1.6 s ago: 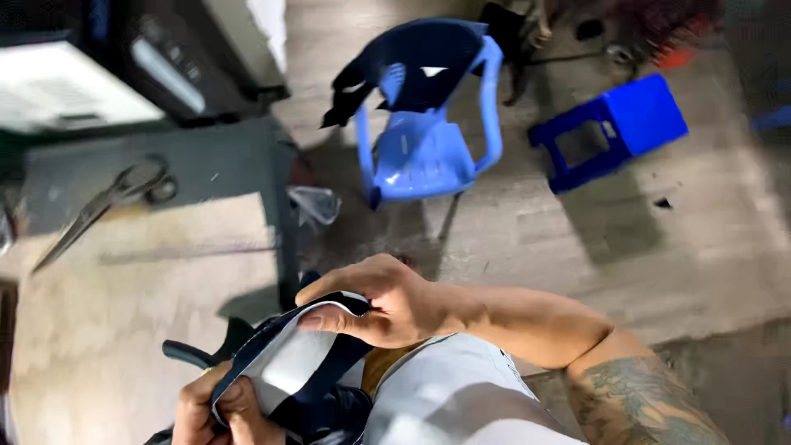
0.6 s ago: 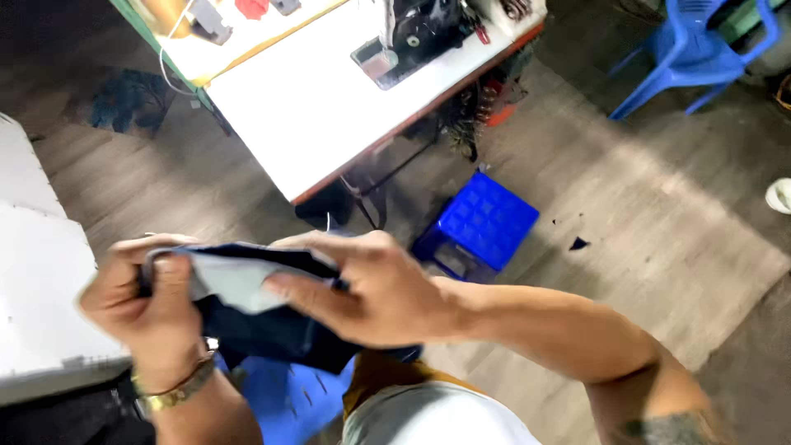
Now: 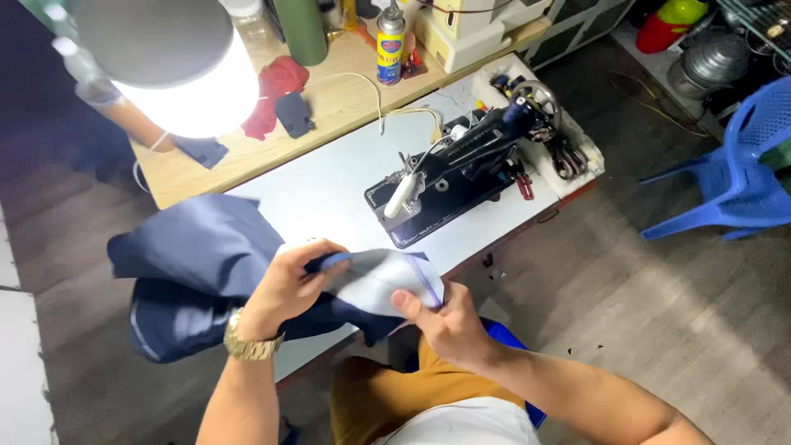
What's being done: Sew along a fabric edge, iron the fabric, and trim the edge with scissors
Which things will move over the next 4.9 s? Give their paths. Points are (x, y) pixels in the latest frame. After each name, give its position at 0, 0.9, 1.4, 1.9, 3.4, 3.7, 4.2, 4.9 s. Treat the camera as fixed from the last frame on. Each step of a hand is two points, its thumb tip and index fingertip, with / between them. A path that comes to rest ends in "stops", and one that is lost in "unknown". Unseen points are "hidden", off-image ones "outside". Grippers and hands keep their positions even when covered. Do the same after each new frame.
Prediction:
navy lined garment with white interfacing: (247, 278) (536, 147) (517, 131) (520, 125) (560, 120) (556, 123) (569, 116) (567, 121)
left hand: (345, 263)/(350, 260) (588, 245)/(599, 241) (594, 203)/(572, 192) (596, 197)/(586, 185) (596, 174)/(601, 177) (601, 190)/(611, 166) (640, 211)/(643, 196) (641, 194)/(639, 196)
right hand: (397, 296)/(384, 294) (609, 399)/(607, 406) (667, 397)/(671, 409) (654, 203)/(663, 192) (672, 219)/(673, 207) (665, 212)/(661, 211) (667, 206)/(652, 208) (658, 195)/(661, 199)

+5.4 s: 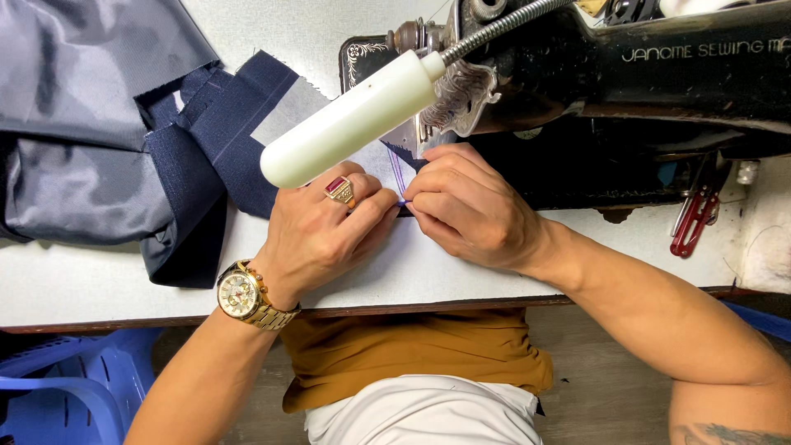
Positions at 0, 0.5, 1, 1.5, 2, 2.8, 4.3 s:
navy lined garment with white interfacing: (167, 142) (166, 144) (161, 145) (164, 142) (151, 126) (134, 97) (140, 95)
left hand: (388, 197)/(390, 204) (389, 197)/(389, 204) (388, 196)/(392, 202) (389, 201)/(393, 205) (344, 136)/(337, 127) (323, 130)/(311, 118) (350, 176)/(361, 157)
right hand: (409, 194)/(413, 209) (408, 190)/(413, 208) (408, 189)/(420, 206) (410, 194)/(424, 215) (424, 226)/(433, 230) (415, 223)/(430, 224) (412, 221)/(436, 227)

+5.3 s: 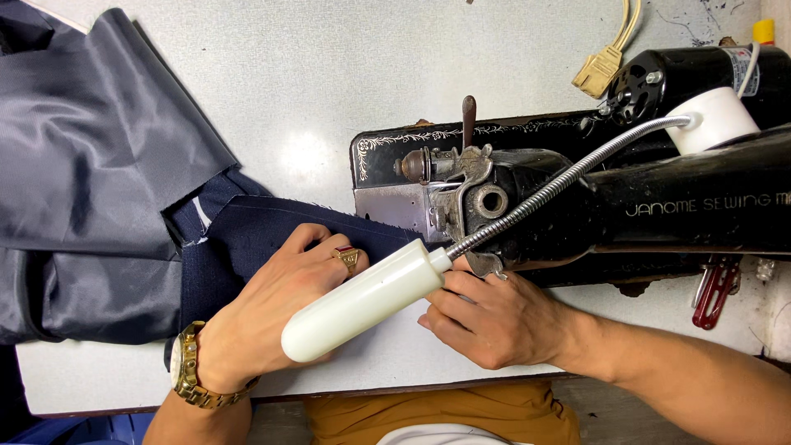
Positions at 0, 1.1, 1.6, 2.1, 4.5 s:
navy lined garment with white interfacing: (161, 222) (165, 217) (163, 219) (159, 221) (224, 188)
left hand: (347, 330)/(351, 298) (377, 229)/(355, 227) (373, 220)/(352, 222) (378, 215)/(352, 220) (422, 268)/(435, 245)
right hand: (416, 319)/(442, 312) (422, 319)/(443, 311) (419, 321)/(442, 310) (417, 323)/(442, 309) (437, 313)/(462, 303)

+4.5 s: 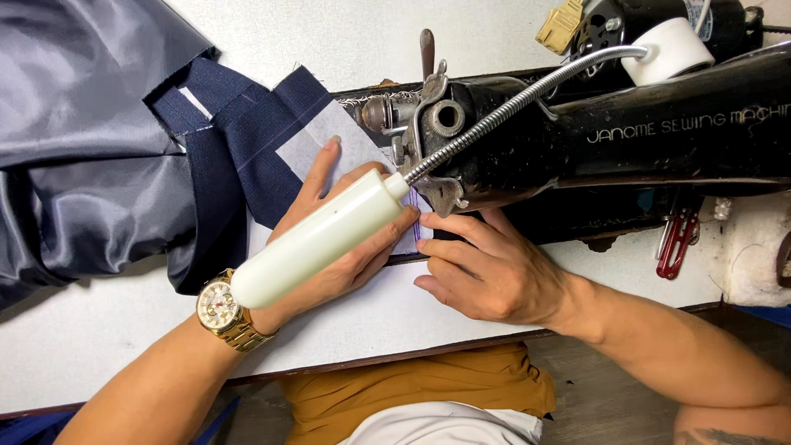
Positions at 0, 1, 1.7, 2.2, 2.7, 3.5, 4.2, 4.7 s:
navy lined garment with white interfacing: (179, 155) (197, 152) (202, 161) (211, 168) (213, 169) (207, 174) (199, 168) (203, 148)
left hand: (398, 235)/(411, 210) (389, 231)/(411, 202) (319, 162)/(380, 182) (409, 238)/(409, 197) (409, 243)/(409, 196) (407, 247)/(387, 221) (402, 237)/(399, 207) (401, 243)/(415, 201)
right hand: (415, 278)/(440, 267) (437, 253)/(442, 253) (430, 260)/(432, 255) (433, 245)/(432, 246) (432, 239)/(431, 239) (430, 252)/(430, 250) (431, 267)/(440, 264) (414, 279)/(436, 259)

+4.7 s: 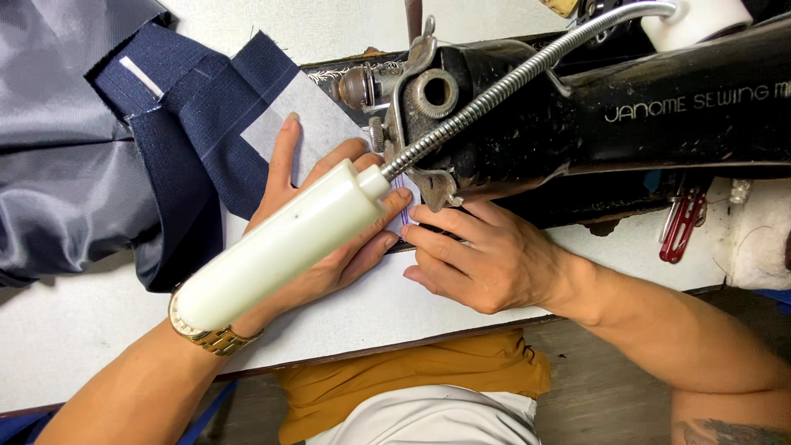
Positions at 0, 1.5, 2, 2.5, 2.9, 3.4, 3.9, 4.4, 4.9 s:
navy lined garment with white interfacing: (161, 136) (129, 135) (117, 130) (126, 131) (128, 123) (117, 129) (111, 128) (119, 131) (120, 135)
left hand: (389, 234)/(403, 189) (384, 226)/(403, 180) (382, 221)/(395, 179) (383, 224)/(395, 183) (388, 221)/(400, 176) (384, 218)/(396, 176) (383, 220)/(396, 181) (385, 221)/(399, 179) (381, 230)/(399, 189)
right hand: (403, 274)/(427, 251) (496, 270)/(521, 230) unknown

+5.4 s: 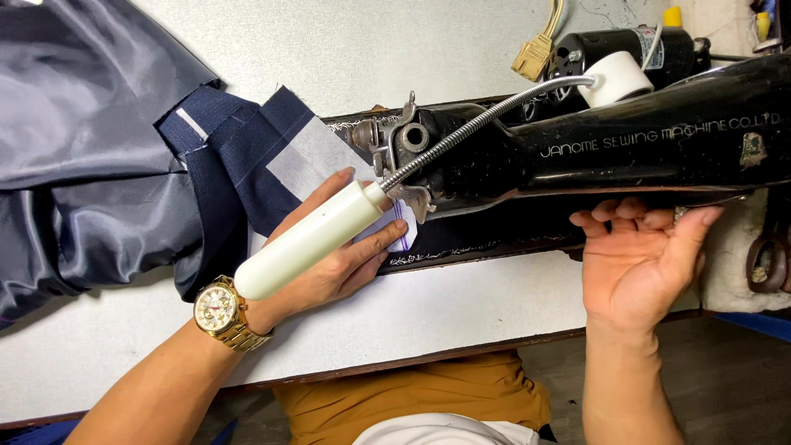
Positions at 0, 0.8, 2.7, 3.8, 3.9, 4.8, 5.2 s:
left hand: (383, 260)/(408, 232) (382, 260)/(411, 231) (386, 240)/(411, 215) (384, 241)/(410, 213) (385, 241)/(411, 214) (389, 236)/(412, 209) (387, 247)/(407, 219)
right hand: (711, 218)/(645, 229) (759, 231)/(669, 224) (555, 235)/(540, 223) (418, 181)/(415, 148) (426, 172)/(423, 140) (622, 437)/(611, 421) (423, 270)/(437, 257)

